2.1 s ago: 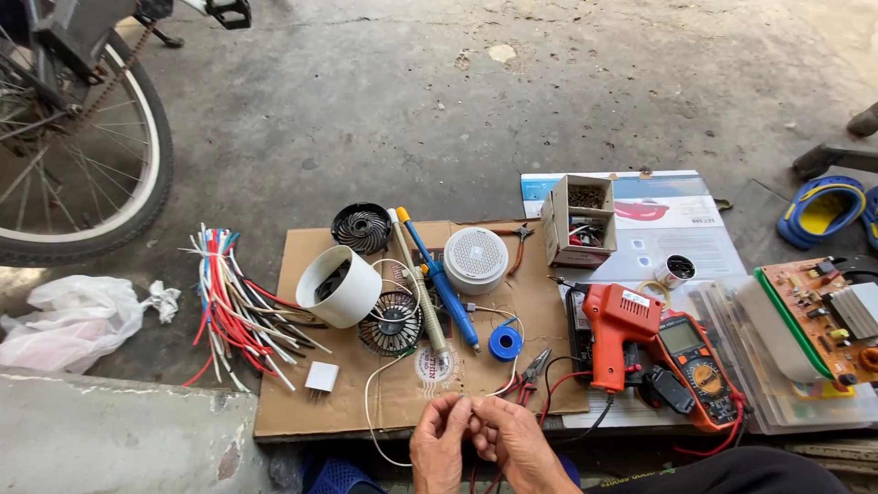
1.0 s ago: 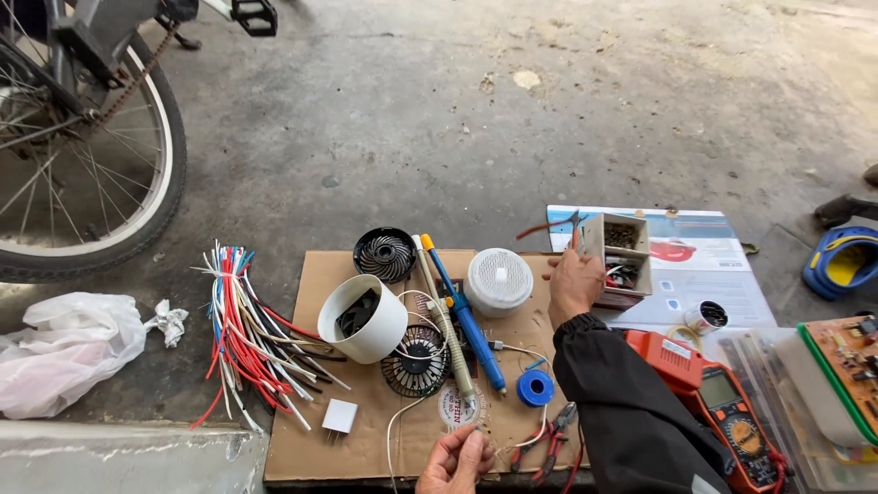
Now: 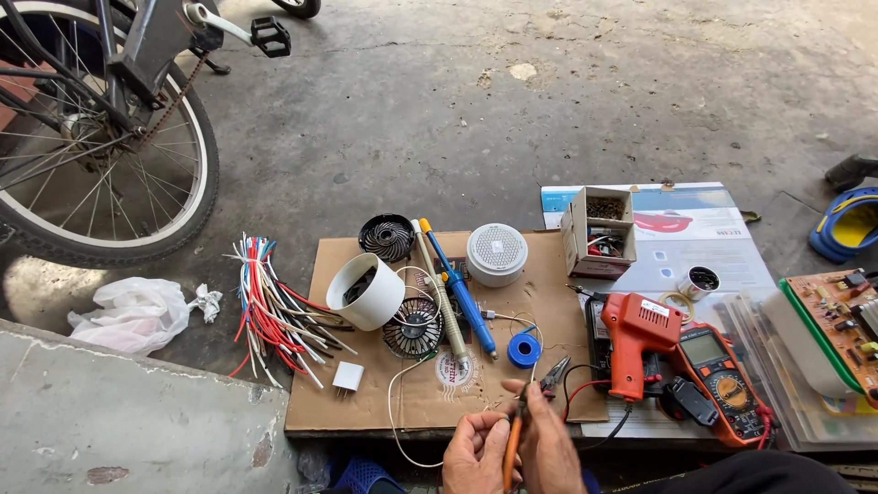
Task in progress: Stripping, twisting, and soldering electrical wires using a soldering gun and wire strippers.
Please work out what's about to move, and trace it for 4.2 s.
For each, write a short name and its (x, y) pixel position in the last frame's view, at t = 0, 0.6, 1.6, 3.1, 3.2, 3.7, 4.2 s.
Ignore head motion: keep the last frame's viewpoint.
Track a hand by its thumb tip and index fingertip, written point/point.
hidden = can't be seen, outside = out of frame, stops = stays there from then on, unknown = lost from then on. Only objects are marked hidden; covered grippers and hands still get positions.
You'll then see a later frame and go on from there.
orange-handled wire cutters: (517, 425) (509, 432) (517, 440) (550, 360) stops
long white fan wire: (392, 425) (393, 400) (395, 406) (394, 425) stops
left hand: (504, 420)/(507, 423) (474, 402)/(469, 394) (489, 418)/(481, 389) (481, 420)/(485, 422) (485, 421)/(491, 423) (480, 415)/(487, 418) (477, 414)/(482, 414)
right hand: (535, 385)/(502, 383) (500, 456)/(484, 417) (502, 456)/(498, 415) (528, 398)/(545, 374) (523, 404)/(518, 391) (502, 402)/(506, 403) (502, 407)/(503, 408)

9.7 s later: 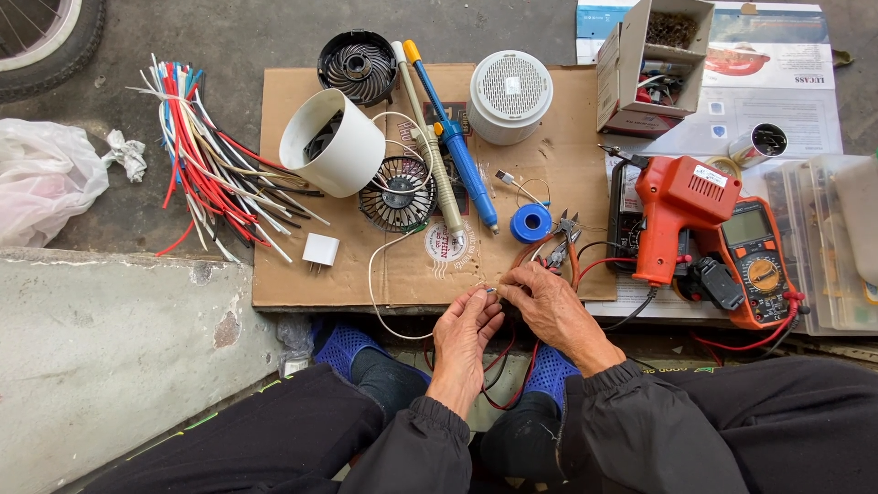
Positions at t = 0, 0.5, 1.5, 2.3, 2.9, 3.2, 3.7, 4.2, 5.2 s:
short white USB cable with blue sleeve: (543, 206) (544, 205) (538, 248) stops
right hand: (502, 284)/(502, 291) (504, 288)/(505, 291) (493, 301)/(489, 301) (499, 298)/(493, 298) (497, 297)/(491, 301) (498, 297)/(490, 304) (515, 293)/(514, 276) (486, 292)/(485, 295) (493, 295)/(488, 294)

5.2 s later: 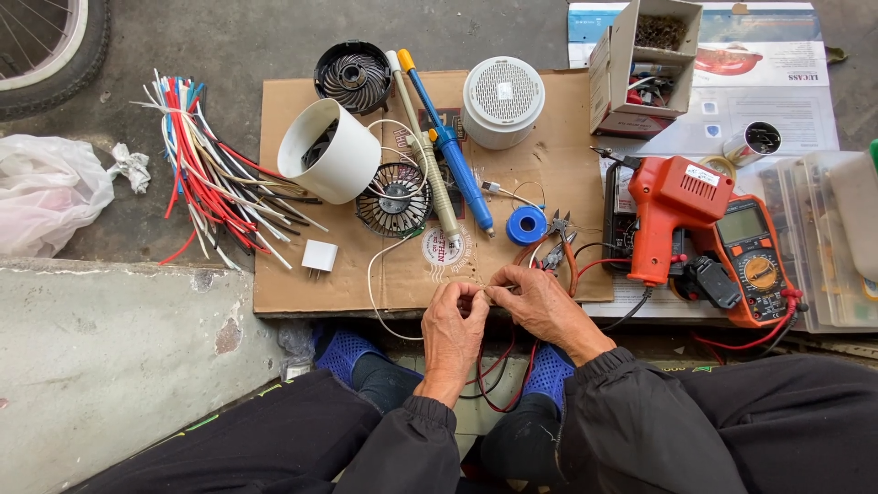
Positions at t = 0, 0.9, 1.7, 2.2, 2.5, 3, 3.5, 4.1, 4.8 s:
long white fan wire: (372, 302) (362, 298) (360, 295) (362, 297) (362, 297) (361, 297) (361, 297) (360, 297) (341, 267)
left hand: (481, 296)/(478, 297) (472, 289)/(472, 286) (466, 282)/(463, 284) (465, 283)/(461, 288) (466, 285)/(460, 288) (467, 284)/(464, 285) (464, 284)/(462, 284) (460, 278)/(460, 277) (463, 270)/(462, 272)
right hand: (493, 293)/(488, 293) (496, 286)/(492, 285) (498, 293)/(494, 271) (480, 294)/(487, 289) (479, 290)/(484, 287) (481, 290)/(484, 290) (492, 288)/(485, 281) (497, 286)/(500, 282) (487, 304)/(492, 302)

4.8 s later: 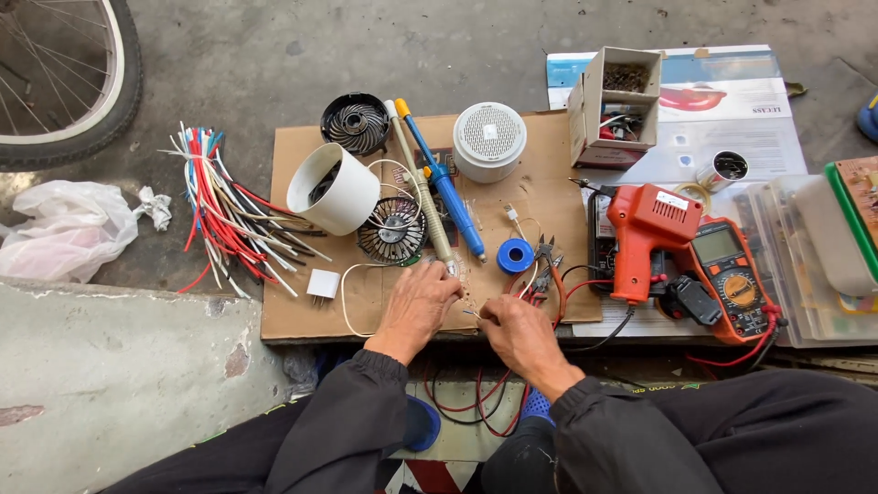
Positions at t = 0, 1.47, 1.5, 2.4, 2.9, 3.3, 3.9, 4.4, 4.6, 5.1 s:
blue solder spool: (516, 255) (516, 255) (516, 255) (516, 255) (516, 255) (516, 255) (528, 269) (523, 305) (532, 297) (530, 255)
short white USB cable with blue sleeve: (534, 268) (520, 306) (516, 305) (407, 368) (504, 274) (500, 269) (511, 273) (502, 274) (502, 271) (502, 280)
long white fan wire: (343, 295) (376, 343) (373, 342) (365, 286) (531, 177) (521, 177) (515, 180) (502, 172) stops
left hand: (457, 296)/(455, 298) (504, 279)/(515, 279) (504, 277)/(514, 275) (464, 432)/(465, 424) (433, 299)/(427, 304) (454, 293)/(448, 298) (455, 291)/(449, 296) (452, 287)/(450, 289) (452, 293)/(454, 290) (476, 297)/(476, 305)
right hand: (480, 327)/(485, 326) (534, 284)/(516, 305) (526, 288)/(511, 308) (366, 280)/(324, 335) (547, 218)/(546, 233) (578, 253)/(584, 229) (519, 281)/(545, 241) (514, 307)/(523, 234) (518, 298)/(532, 250) (523, 270)/(531, 234)

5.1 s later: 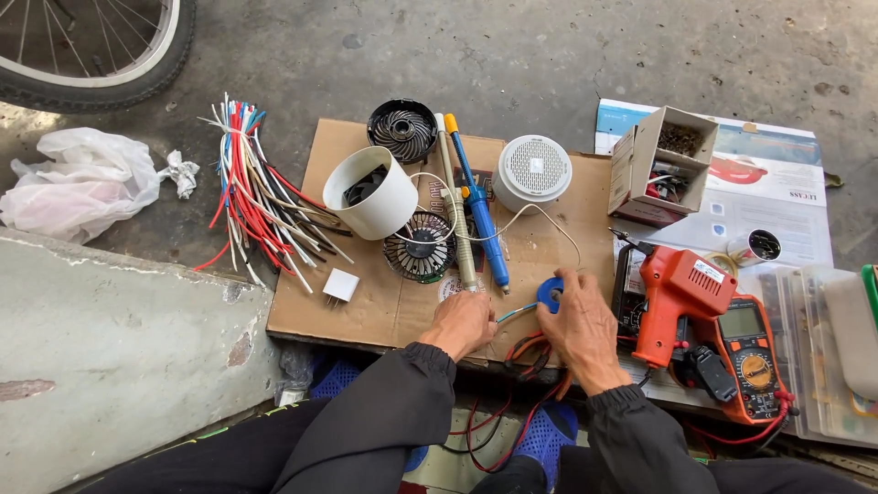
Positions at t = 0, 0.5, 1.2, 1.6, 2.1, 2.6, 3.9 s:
blue solder spool: (553, 295) (554, 293) (527, 299) stops
short white USB cable with blue sleeve: (517, 313) (520, 312) (500, 318) (501, 314) (503, 314) (489, 319) (492, 318)
left hand: (488, 325)/(486, 333) (487, 326)/(486, 334) (486, 320)/(485, 331) (489, 337)/(487, 322) (471, 325)/(478, 320) (462, 336)/(456, 324) (477, 327)/(475, 325)
right hand: (543, 308)/(557, 274) (542, 311)/(557, 271) (514, 314)/(526, 279) (514, 308)/(529, 277) (535, 314)/(541, 296) (499, 324)/(498, 319) (500, 321)/(497, 320)

